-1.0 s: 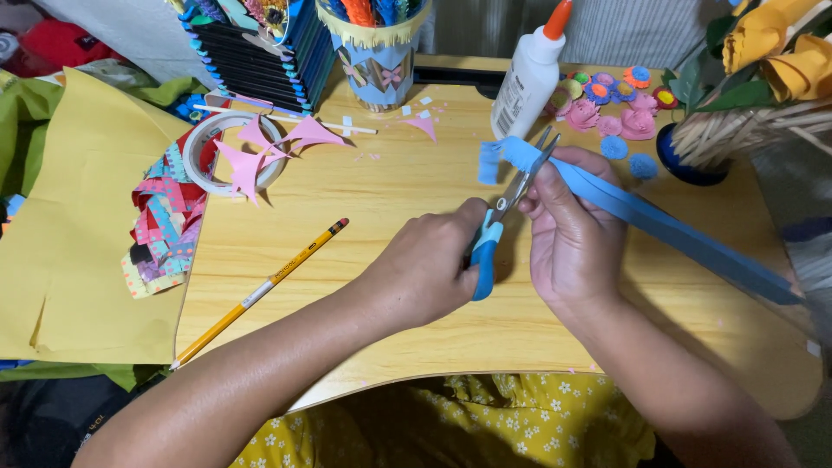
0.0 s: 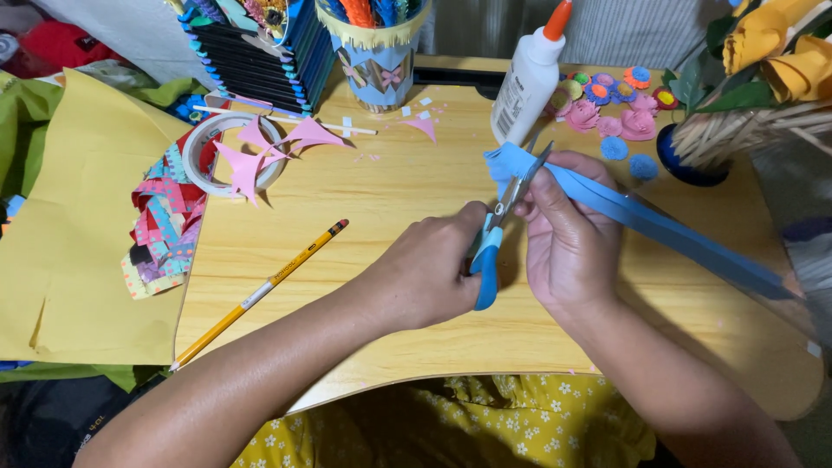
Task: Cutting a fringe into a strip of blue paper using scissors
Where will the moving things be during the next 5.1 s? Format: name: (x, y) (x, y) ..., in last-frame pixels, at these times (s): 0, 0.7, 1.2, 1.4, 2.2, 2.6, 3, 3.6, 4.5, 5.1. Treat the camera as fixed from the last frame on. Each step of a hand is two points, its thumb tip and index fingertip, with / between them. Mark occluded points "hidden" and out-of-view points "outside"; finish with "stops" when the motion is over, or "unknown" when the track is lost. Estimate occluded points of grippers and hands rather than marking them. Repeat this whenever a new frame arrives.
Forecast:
blue paper strip: (624, 208) (623, 204) (619, 204) (617, 202) (617, 202) (614, 200) (602, 186) (588, 184) stops
right hand: (536, 169)/(551, 154) (544, 165)/(559, 152) (540, 167)/(558, 154) (537, 167)/(553, 154) (537, 169)/(553, 154) (538, 169)/(555, 154) (537, 167)/(549, 169) (536, 163)/(547, 176) (542, 164)/(552, 172) (541, 162)/(550, 170)

